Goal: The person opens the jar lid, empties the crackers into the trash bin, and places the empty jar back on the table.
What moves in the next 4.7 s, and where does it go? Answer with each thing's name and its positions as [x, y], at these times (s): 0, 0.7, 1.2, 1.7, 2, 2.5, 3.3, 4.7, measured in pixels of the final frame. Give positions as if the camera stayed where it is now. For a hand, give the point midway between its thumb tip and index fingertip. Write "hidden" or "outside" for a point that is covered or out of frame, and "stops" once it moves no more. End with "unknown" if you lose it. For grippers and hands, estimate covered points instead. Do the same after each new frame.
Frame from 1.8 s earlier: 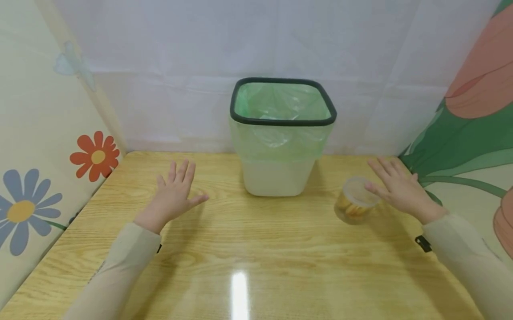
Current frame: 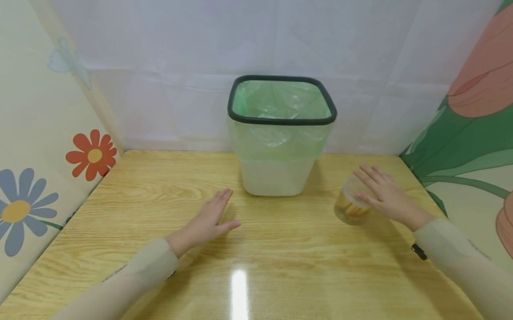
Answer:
left hand: [226, 206] [235, 209] [240, 209] unknown
right hand: [346, 182] [343, 183] [341, 185] [337, 188] [337, 189] [336, 190] [333, 190] [344, 184]

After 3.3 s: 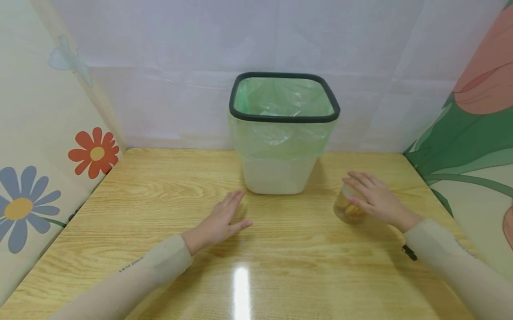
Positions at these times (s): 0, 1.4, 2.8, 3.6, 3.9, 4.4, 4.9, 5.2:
clear plastic cracker jar: [350, 204] [348, 203] [346, 204] [336, 208] [332, 208] [328, 209] [324, 209] [321, 209]
translucent round jar lid: [350, 190] [354, 190] [352, 193] [342, 195] [338, 196] [332, 196] [329, 197] [325, 197]
right hand: [335, 189] [347, 183] [341, 200] [332, 202] [328, 202] [323, 203] [319, 203] [316, 203]

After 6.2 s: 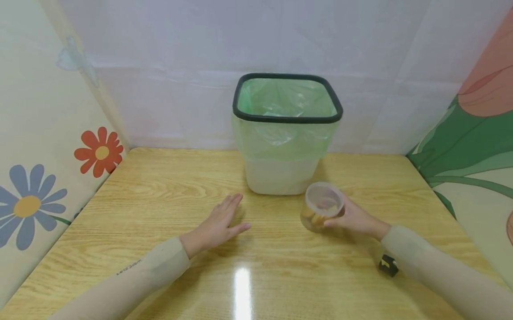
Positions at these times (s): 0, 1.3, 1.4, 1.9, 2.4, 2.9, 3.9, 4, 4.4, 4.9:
clear plastic cracker jar: [320, 210] [306, 211] [305, 211] [302, 212] [298, 212] [294, 213] [285, 213] [285, 214] stops
translucent round jar lid: [325, 198] [309, 198] [309, 198] [305, 199] [301, 200] [296, 200] [288, 201] [287, 201] [284, 202] [282, 203]
right hand: [315, 205] [299, 205] [298, 205] [295, 206] [291, 205] [287, 207] [278, 208] [278, 209] [275, 210] [273, 211]

